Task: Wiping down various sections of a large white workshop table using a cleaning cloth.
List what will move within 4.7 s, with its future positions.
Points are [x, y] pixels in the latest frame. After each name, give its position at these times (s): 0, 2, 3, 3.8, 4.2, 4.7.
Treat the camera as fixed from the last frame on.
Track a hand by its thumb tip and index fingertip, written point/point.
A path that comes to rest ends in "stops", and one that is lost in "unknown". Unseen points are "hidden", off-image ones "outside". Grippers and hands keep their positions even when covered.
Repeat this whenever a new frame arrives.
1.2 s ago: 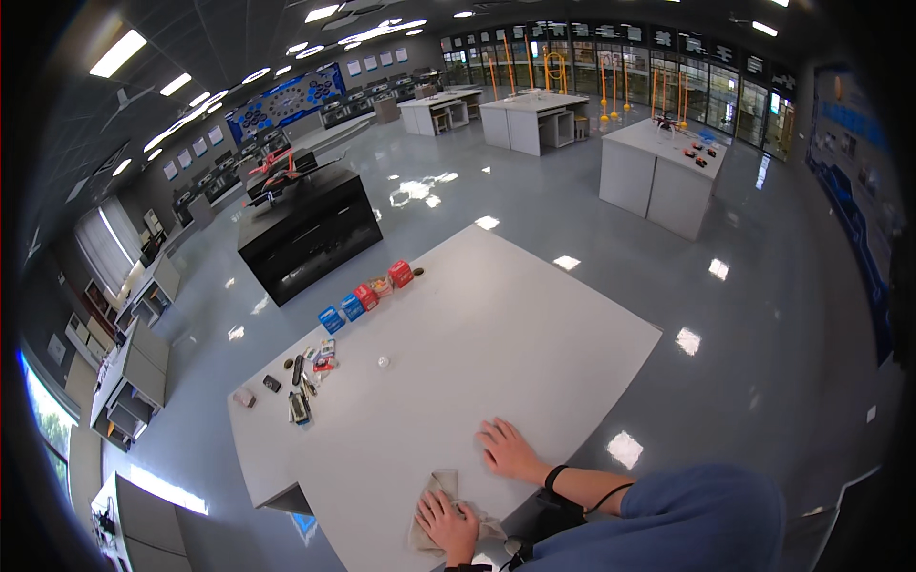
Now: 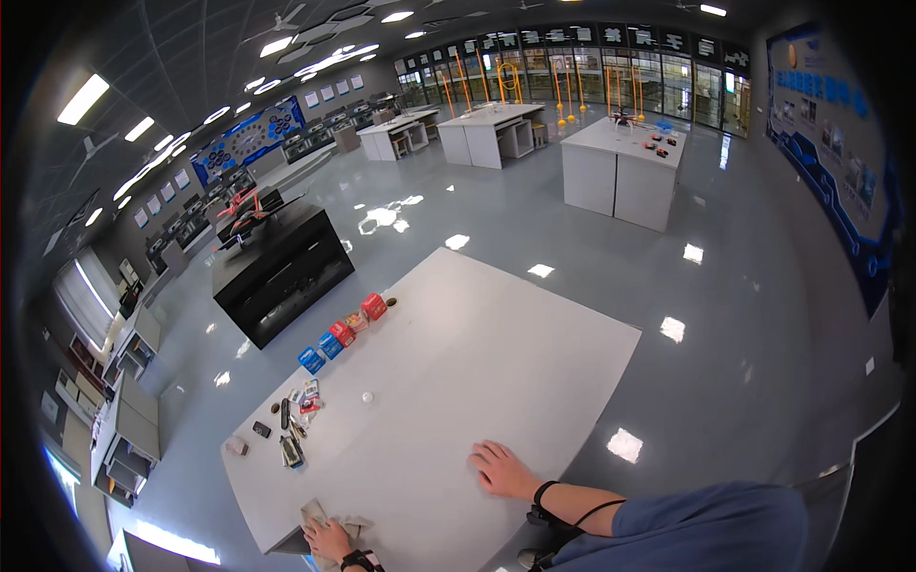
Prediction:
light grey cleaning cloth: [326, 526] outside [450, 487] outside [463, 533] outside
left hand: [329, 522]/[309, 519] outside [464, 474]/[442, 463] [410, 558]/[385, 556] [476, 518]/[452, 508] outside
right hand: [482, 472]/[473, 458] [502, 473]/[489, 455] [497, 471]/[484, 453] [496, 463]/[486, 447] stops

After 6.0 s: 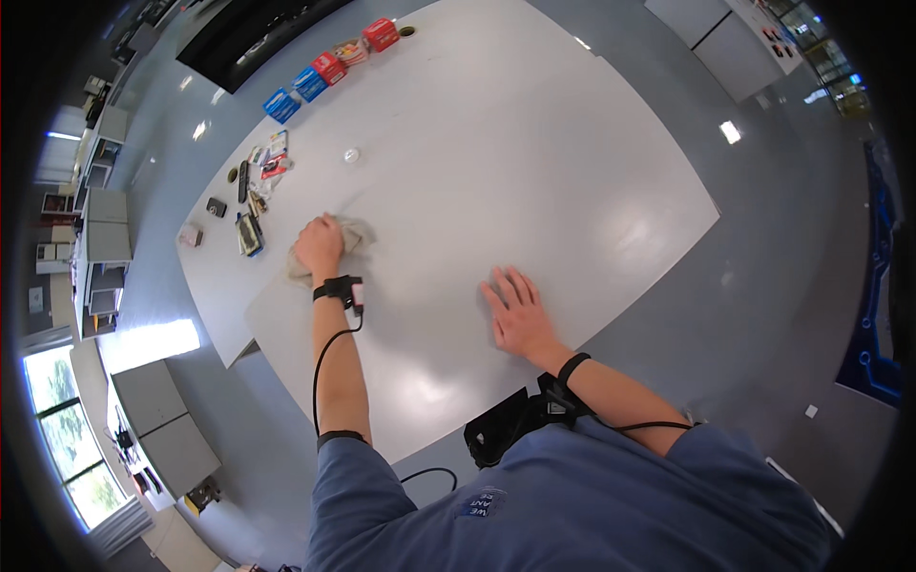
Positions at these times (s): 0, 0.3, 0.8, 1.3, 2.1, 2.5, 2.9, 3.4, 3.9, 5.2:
light grey cleaning cloth: [329, 242] [406, 182] [556, 89] [502, 118] [346, 398] [355, 401] [337, 365] [330, 357] [280, 360] [272, 302]
left hand: [326, 215]/[322, 229] [419, 147]/[408, 160] [580, 72]/[567, 72] [518, 97]/[509, 103] [350, 380]/[325, 386] [340, 384]/[328, 392] [326, 335]/[316, 345] [317, 340]/[329, 348] [276, 356]/[285, 347] [248, 341]/[245, 349]
right hand: [499, 317]/[488, 285] [484, 328]/[474, 292] [471, 348]/[464, 317] [471, 342]/[467, 305] [495, 267]/[488, 243] [502, 248]/[493, 222] [525, 241]/[522, 216] [330, 354]/[326, 331] [280, 380]/[270, 352] [270, 313]/[268, 298]

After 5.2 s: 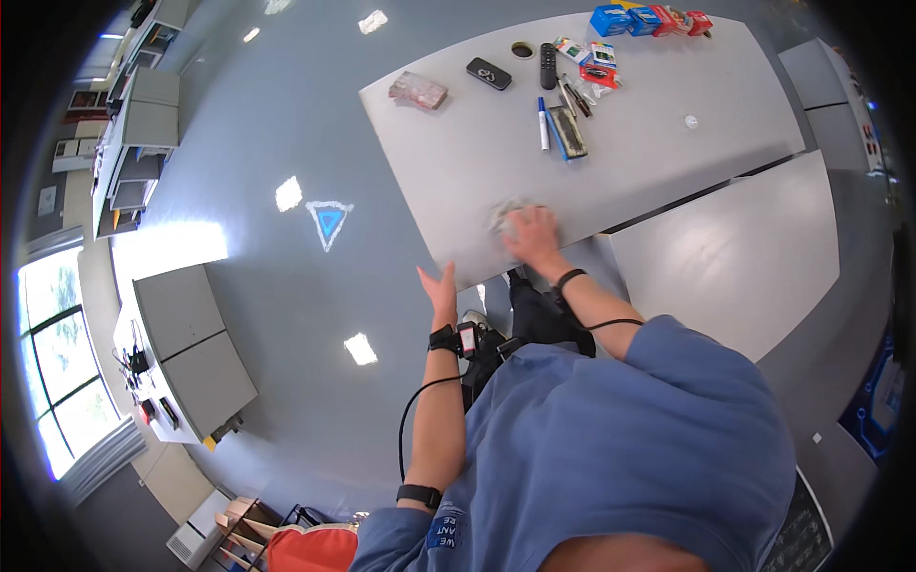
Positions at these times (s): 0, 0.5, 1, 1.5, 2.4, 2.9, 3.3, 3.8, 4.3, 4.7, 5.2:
light grey cleaning cloth: [515, 222] [485, 200] [457, 164] [461, 238] [496, 205] [414, 164] [515, 146] [553, 201] [588, 168] [556, 205] [610, 144]
white marker with blue cap: [544, 124] [544, 124] [544, 124] [544, 124] [544, 124] [544, 124] [544, 124] [544, 124] [542, 121] [512, 125] [512, 125]
grey and blue rectangular case: [567, 133] [567, 133] [567, 133] [567, 133] [567, 133] [567, 133] [567, 133] [567, 133] [559, 109] stops
left hand: [452, 260]/[417, 267] [489, 268]/[426, 253] [501, 274]/[442, 256] [499, 271]/[438, 258] [502, 273]/[443, 257] [502, 271]/[442, 258] [499, 273]/[440, 256] [496, 272]/[437, 257] [496, 274]/[437, 259] stops
right hand: [506, 235]/[512, 215] [476, 215]/[479, 192] [458, 180]/[451, 158] [472, 258]/[457, 241] [501, 220]/[495, 200] [418, 180]/[413, 161] [513, 158]/[510, 135] [547, 214]/[558, 193] [579, 163]/[599, 153] [542, 216]/[556, 197] [605, 133]/[630, 135]

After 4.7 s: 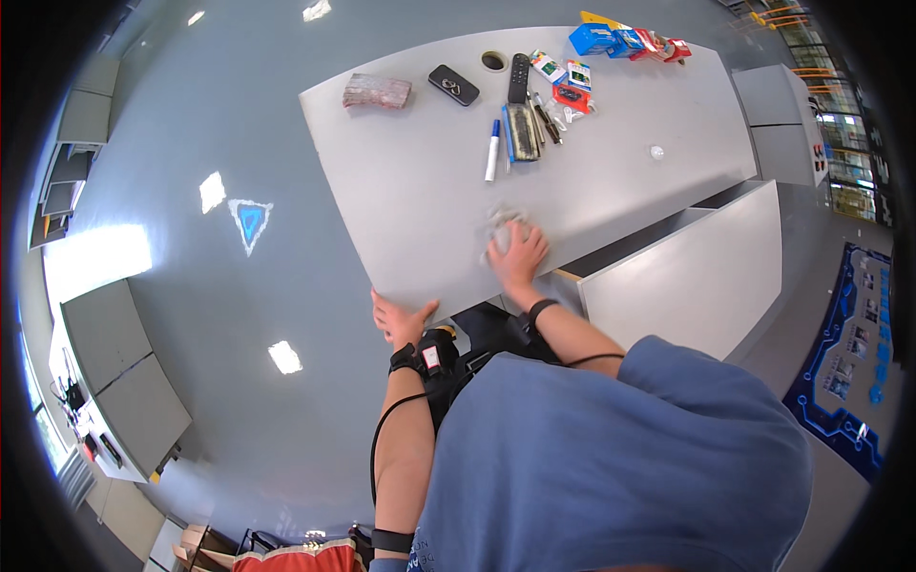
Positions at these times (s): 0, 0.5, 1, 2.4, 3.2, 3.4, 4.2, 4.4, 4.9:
light grey cleaning cloth: [508, 232] [567, 167] [540, 191] [407, 213] [445, 236] [418, 231] [402, 225] [389, 172] [412, 183]
left hand: [436, 305]/[372, 289] [435, 305]/[371, 288] [440, 303]/[375, 286] [450, 275]/[391, 257] [464, 435]/[466, 428] [446, 445]/[447, 438] [381, 302]/[373, 289] [401, 252]/[398, 253] [371, 269]/[372, 268]
right hand: [492, 243]/[509, 224] [564, 156]/[589, 160] [534, 181]/[563, 182] [417, 229]/[406, 207] [452, 252]/[442, 233] [423, 246]/[412, 227] [417, 248]/[406, 225] [385, 194]/[380, 165] [408, 197]/[415, 173]

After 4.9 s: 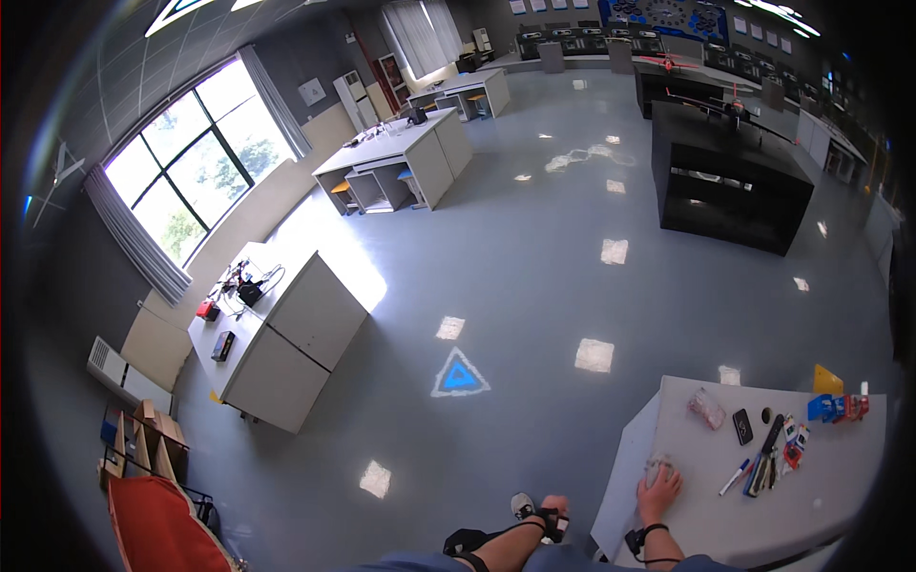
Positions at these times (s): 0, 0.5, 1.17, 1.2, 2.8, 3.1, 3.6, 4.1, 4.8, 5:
light grey cleaning cloth: [657, 472] hidden hidden hidden [409, 271] [337, 261] [324, 266] [299, 255] [331, 280] [324, 273]
left hand: [566, 511]/[566, 510] [527, 444]/[532, 444] [488, 398]/[494, 398] [485, 392]/[491, 392] [343, 321]/[347, 324] [320, 322]/[318, 328] [290, 323]/[281, 330] stops
right hand: [647, 480]/[664, 466] [663, 487]/[681, 475] [594, 424]/[606, 413] [588, 422]/[600, 412] [401, 270]/[408, 276] [337, 263]/[336, 255] [327, 272]/[322, 264] [301, 260]/[297, 254] [342, 274]/[329, 278] [333, 266]/[322, 272]

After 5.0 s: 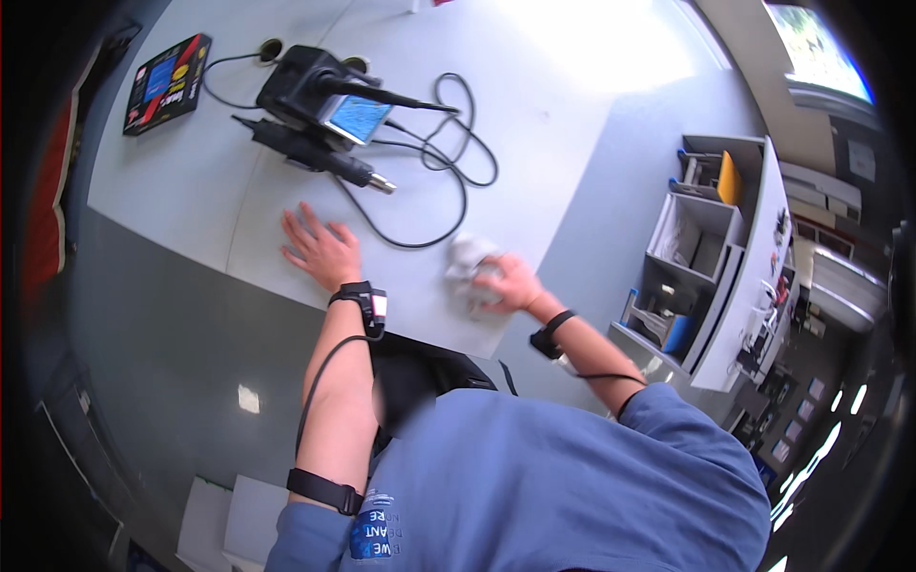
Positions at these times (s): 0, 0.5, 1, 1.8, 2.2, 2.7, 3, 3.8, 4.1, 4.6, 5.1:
light grey cleaning cloth: [474, 276] [565, 96] [428, 282] [532, 80] [464, 242] [442, 202] [509, 105] [430, 314] [482, 195] [567, 162] [491, 335]
black soldering iron cable: [454, 160] [454, 160] [454, 160] [454, 160] [454, 160] [442, 105] [449, 77] [436, 86] stops
right hand: [485, 305]/[473, 281] [550, 104]/[571, 87] [430, 324]/[428, 296] [519, 93]/[536, 75] [457, 279]/[463, 254] [444, 221]/[449, 198] [493, 110]/[503, 90] [412, 350]/[400, 330] [484, 225]/[486, 198] [560, 178]/[576, 156] [480, 341]/[510, 329]

